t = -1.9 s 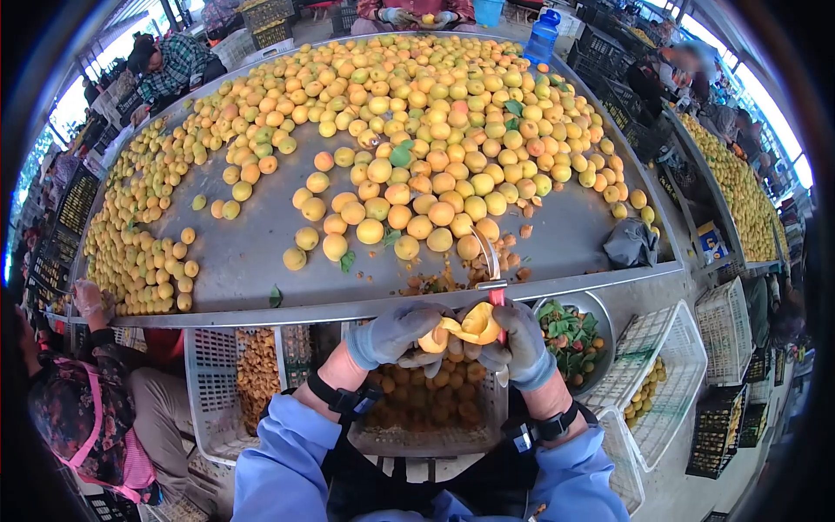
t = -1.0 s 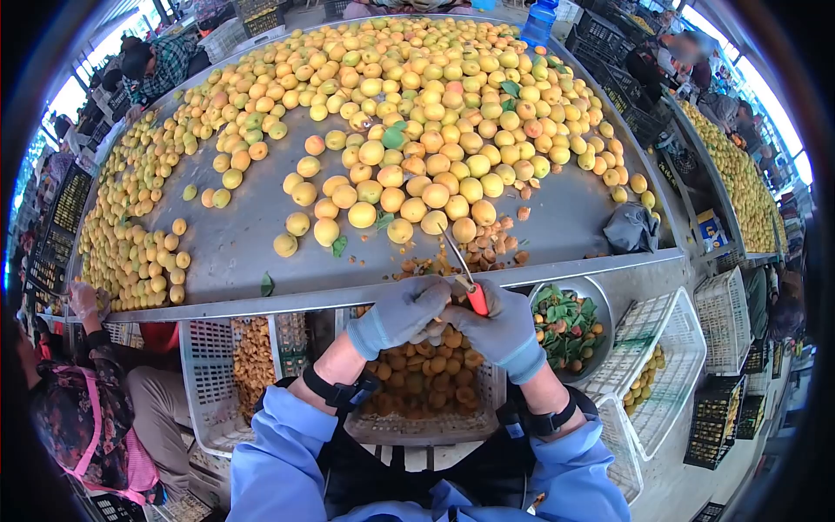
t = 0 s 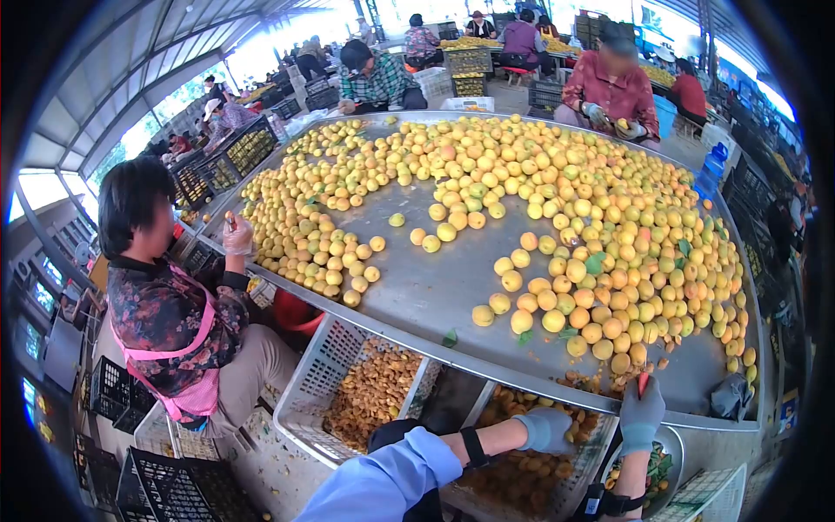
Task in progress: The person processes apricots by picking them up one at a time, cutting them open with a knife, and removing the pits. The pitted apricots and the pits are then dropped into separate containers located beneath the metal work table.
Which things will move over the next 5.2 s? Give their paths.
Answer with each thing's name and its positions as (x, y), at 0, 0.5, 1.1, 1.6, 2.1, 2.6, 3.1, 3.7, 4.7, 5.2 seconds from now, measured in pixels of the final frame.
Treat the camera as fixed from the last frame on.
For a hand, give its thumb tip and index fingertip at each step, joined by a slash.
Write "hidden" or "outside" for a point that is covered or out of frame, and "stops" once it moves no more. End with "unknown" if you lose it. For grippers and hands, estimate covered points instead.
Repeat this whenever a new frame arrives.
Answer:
red-handled knife with curved blade: (645, 375) (665, 373) (680, 380) (673, 380) (680, 379) (663, 382) (650, 375) (660, 377) (636, 385) (634, 383)
yellow apricot: (553, 320) (553, 320) (553, 320) (553, 320) (563, 316) (577, 340) (604, 377) (591, 363) (610, 386) (603, 374)
left hand: (570, 448)/(560, 434) (557, 443)/(553, 427) (550, 342)/(550, 335) (555, 328)/(572, 312) (561, 335)/(564, 309) (582, 343)/(584, 327) (601, 397)/(615, 359) (594, 362)/(602, 346) (606, 384)/(621, 375) (596, 364)/(613, 366)
right hand: (634, 381)/(641, 384) (654, 389)/(655, 381) (670, 393)/(670, 385) (665, 393)/(666, 384) (668, 392)/(666, 386) (655, 395)/(657, 389) (633, 389)/(633, 385) (648, 388)/(649, 386) (627, 397)/(629, 393) (629, 399)/(614, 411)

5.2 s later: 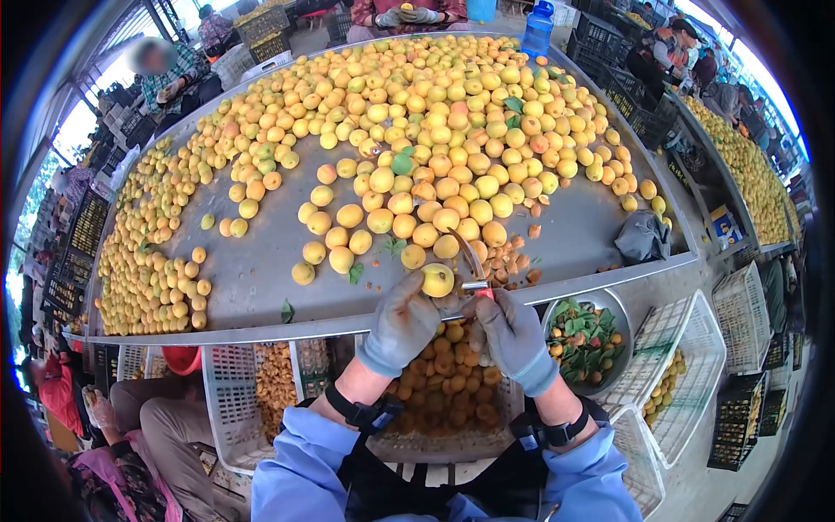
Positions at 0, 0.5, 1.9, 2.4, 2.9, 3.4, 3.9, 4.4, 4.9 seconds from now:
red-handled knife with curved blade: (478, 277) (472, 273) (464, 261) (464, 253) (471, 255) (488, 251) (464, 254) (465, 266) (451, 279)
yellow apricot: (437, 281) (447, 286) (439, 273) (436, 269) (448, 277) (442, 273) (436, 267) (418, 258) (427, 264)
left hand: (416, 275)/(442, 268) (429, 281)/(456, 271) (429, 264)/(449, 259) (444, 272)/(438, 252) (462, 292)/(460, 248) (455, 284)/(443, 251) (422, 260)/(442, 248) (390, 245)/(429, 243) (391, 247)/(440, 248)
right hand: (477, 300)/(471, 317) (469, 298)/(466, 309) (448, 286)/(462, 287) (476, 264)/(459, 299) (476, 280)/(484, 256) (484, 276)/(493, 251) (466, 281)/(462, 285) (466, 291)/(467, 290) (448, 306)/(444, 306)

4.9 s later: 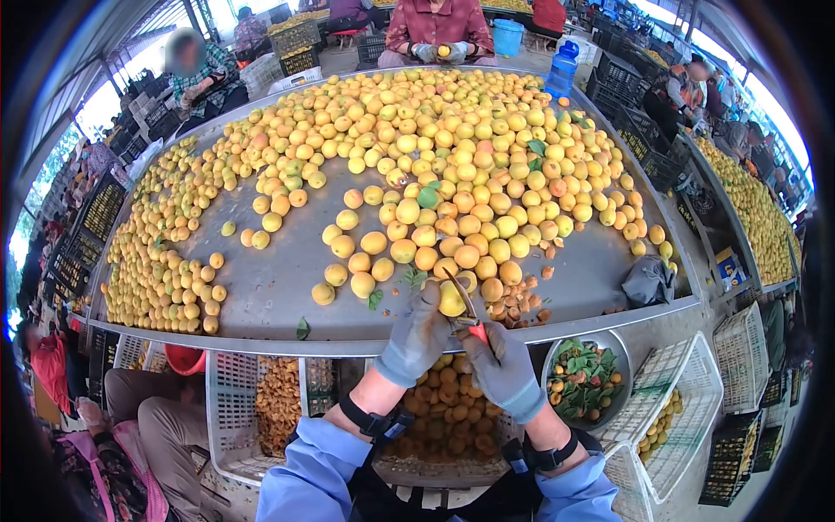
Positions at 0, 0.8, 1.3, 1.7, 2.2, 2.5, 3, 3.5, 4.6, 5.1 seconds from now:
red-handled knife with curved blade: (472, 315) (469, 319) (470, 317) (471, 320) (472, 323) (471, 324) (469, 328) (473, 334) (400, 473) (408, 471)
yellow apricot: (451, 299) (453, 303) (454, 300) (451, 301) (452, 302) (448, 302) (445, 304) (435, 311) (316, 510) (336, 503)
left hand: (421, 280)/(464, 285) (428, 293)/(463, 286) (436, 300)/(467, 295) (441, 304)/(465, 285) (449, 310)/(461, 288) (451, 310)/(456, 283) (449, 313)/(456, 286) (440, 328)/(436, 295) outside/(335, 499) (342, 521)/(348, 495)
right hand: (468, 339)/(463, 339) (462, 342)/(471, 336) (465, 340)/(465, 321) (464, 342)/(468, 325) (467, 341)/(471, 340) (461, 345)/(474, 342) (460, 349)/(471, 344) (458, 360)/(468, 353) (411, 501)/(412, 481) (420, 495)/(412, 481)

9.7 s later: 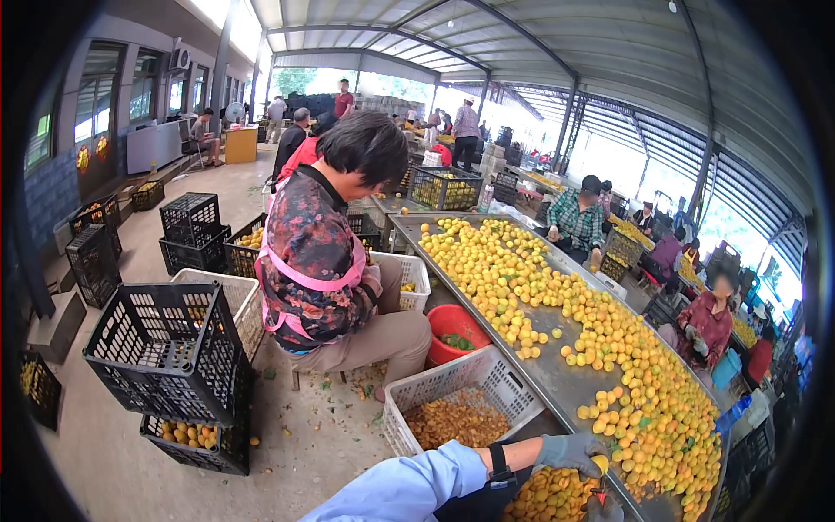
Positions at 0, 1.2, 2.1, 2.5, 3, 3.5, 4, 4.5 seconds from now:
red-handled knife with curved blade: (603, 489) (611, 485) (620, 488) (617, 488) (603, 484) (599, 473) (594, 473) (592, 474)
yellow apricot: (599, 465) (617, 458) (628, 468) (626, 468) (609, 467) (596, 462) (589, 461) (589, 461)
left hand: (595, 475)/(602, 470) (614, 464)/(626, 457) (629, 457)/(634, 469) (629, 460)/(635, 465) (612, 465)/(613, 468) (606, 454)/(602, 463) (597, 455)/(597, 453) (597, 455)/(598, 454)
right hand: (593, 502)/(599, 500) (600, 496)/(598, 507) (611, 493)/(602, 505) (608, 493)/(599, 506) (590, 491)/(584, 495) (588, 478)/(580, 481) (585, 484)/(581, 489) (583, 488)/(583, 485)

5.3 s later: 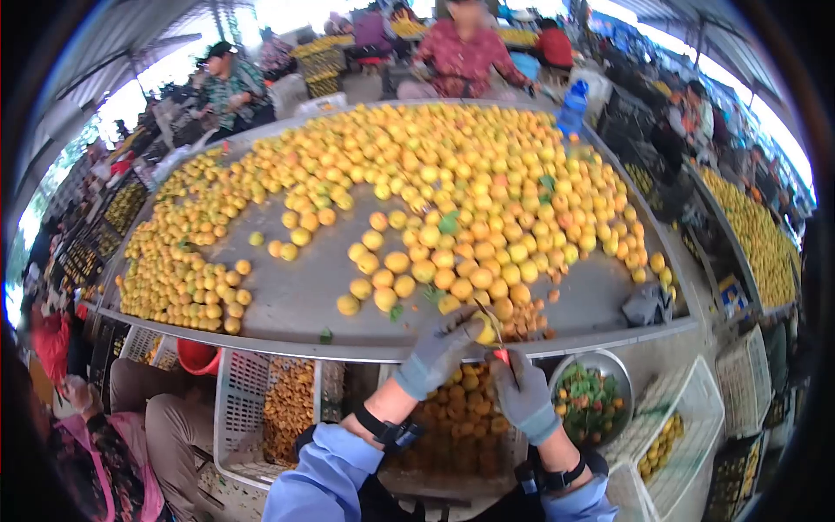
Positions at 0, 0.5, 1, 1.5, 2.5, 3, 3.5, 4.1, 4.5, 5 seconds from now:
red-handled knife with curved blade: (498, 342) (490, 335) (486, 339) (488, 338) (489, 337) (490, 337) (491, 338) (480, 341) stops
yellow apricot: (484, 329) (476, 320) stops
left hand: (477, 322)/(486, 309) (469, 313)/(485, 310) (459, 307)/(478, 305) stops
right hand: (496, 364)/(495, 362) (483, 357)/(488, 359) (484, 361)/(486, 364) (485, 359)/(484, 365) (484, 359)/(483, 365) (487, 357)/(484, 366) (488, 356)/(484, 369) (469, 358)/(477, 362) stops

